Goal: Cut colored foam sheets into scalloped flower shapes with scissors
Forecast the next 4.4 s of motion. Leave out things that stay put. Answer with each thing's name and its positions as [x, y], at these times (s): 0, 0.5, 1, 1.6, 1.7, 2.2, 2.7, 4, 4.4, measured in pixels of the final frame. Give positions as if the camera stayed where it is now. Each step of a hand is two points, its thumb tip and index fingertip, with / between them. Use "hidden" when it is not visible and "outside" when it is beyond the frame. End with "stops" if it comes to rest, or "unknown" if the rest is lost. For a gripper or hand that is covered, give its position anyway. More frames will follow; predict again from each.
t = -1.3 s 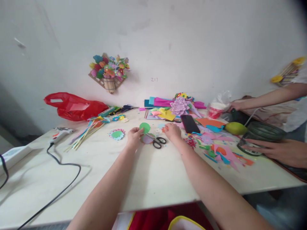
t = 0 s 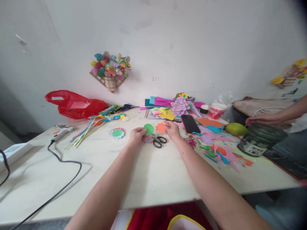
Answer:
orange scalloped foam flower: [161, 128] [155, 130] [154, 133] [153, 134] [153, 134] [153, 132] [152, 132] [152, 136] [152, 136]
left hand: [149, 129]/[148, 131] [150, 131]/[149, 132] [152, 132]/[153, 134] [155, 133]/[153, 136] stops
right hand: [164, 126]/[162, 123] [158, 127]/[160, 128] [155, 129]/[157, 130] [155, 130]/[157, 130] [154, 129]/[156, 129] [158, 125]/[157, 129] [158, 136]/[152, 125] [154, 143]/[149, 130] [152, 144]/[148, 130]

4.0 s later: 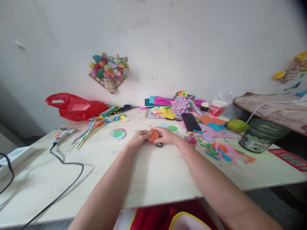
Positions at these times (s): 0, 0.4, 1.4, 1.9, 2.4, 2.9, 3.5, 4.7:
right hand: [154, 143]/[149, 130] [153, 143]/[149, 130] [156, 133]/[157, 134] [156, 133]/[157, 129] [154, 128]/[155, 131] [155, 129]/[156, 132] [154, 130]/[156, 130] [157, 127]/[155, 129]

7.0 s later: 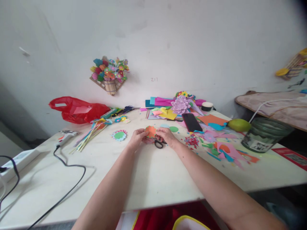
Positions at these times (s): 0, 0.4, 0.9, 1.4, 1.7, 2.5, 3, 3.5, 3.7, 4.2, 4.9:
orange scalloped foam flower: [151, 132] [151, 132] [151, 132] [150, 133] [150, 133] [152, 134] [153, 133] [152, 133] [152, 133] [151, 132] [145, 129]
right hand: [156, 133]/[156, 135] [156, 135]/[156, 136] [157, 135]/[157, 135] [156, 135]/[156, 136] [156, 134]/[157, 135] [154, 132]/[155, 134] [155, 130]/[159, 134] [154, 131]/[157, 134] [154, 133]/[157, 135] [154, 133]/[156, 135] [158, 140]/[157, 136]

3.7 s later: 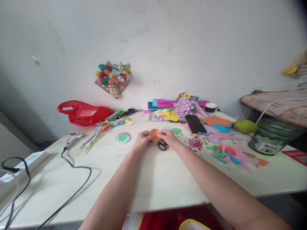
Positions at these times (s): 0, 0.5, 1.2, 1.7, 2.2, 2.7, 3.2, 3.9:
orange scalloped foam flower: [155, 135] [154, 134] [148, 131] [147, 130] stops
black-handled scissors: [162, 145] [162, 145] [162, 143] [161, 143] [162, 134] [159, 136] [157, 138] [157, 138]
left hand: [155, 135]/[153, 137] [157, 134]/[154, 138] [150, 130]/[148, 133] [149, 129]/[147, 133] [146, 127]/[144, 131] stops
right hand: [157, 135]/[160, 137] [157, 135]/[160, 137] [161, 142]/[161, 138] [166, 145]/[161, 141] [163, 137]/[161, 135] [154, 135]/[158, 139] [152, 137]/[155, 141] [152, 136]/[155, 141]

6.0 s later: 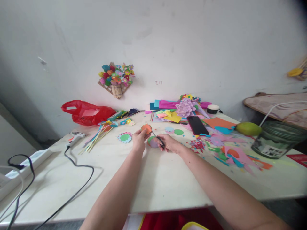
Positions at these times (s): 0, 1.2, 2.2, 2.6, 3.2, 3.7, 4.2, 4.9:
orange scalloped foam flower: [146, 129] [147, 129] [149, 130] [148, 131] [148, 132] [150, 133] stops
left hand: [148, 128]/[147, 130] [149, 128]/[147, 130] [149, 131]/[146, 134] [148, 131]/[145, 132] [147, 133]/[145, 133] [150, 133]/[147, 134] stops

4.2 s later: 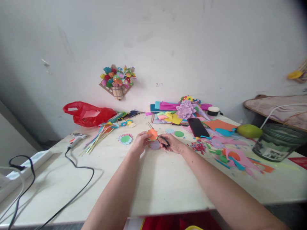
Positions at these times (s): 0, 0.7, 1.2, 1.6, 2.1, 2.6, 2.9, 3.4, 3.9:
orange scalloped foam flower: [152, 135] [152, 134] [152, 133] [151, 134] [150, 134] [155, 139] [159, 145] [154, 138] [149, 134]
black-handled scissors: [160, 138] [160, 138] [160, 139] [160, 139] [160, 139] [165, 134] [164, 136] stops
left hand: [152, 135]/[148, 136] [152, 134]/[149, 136] [152, 134]/[149, 136] [151, 134]/[148, 135] [150, 135]/[146, 137] [155, 139]/[152, 140] [158, 145]/[156, 144] [155, 139]/[154, 138] [151, 134]/[149, 134]
right hand: [157, 140]/[160, 142] [154, 139]/[157, 142] [153, 140]/[156, 141] [154, 140]/[156, 141] [152, 140]/[156, 142] [159, 136]/[160, 133] [160, 138]/[160, 132] [160, 139]/[159, 133] [158, 135]/[160, 139]

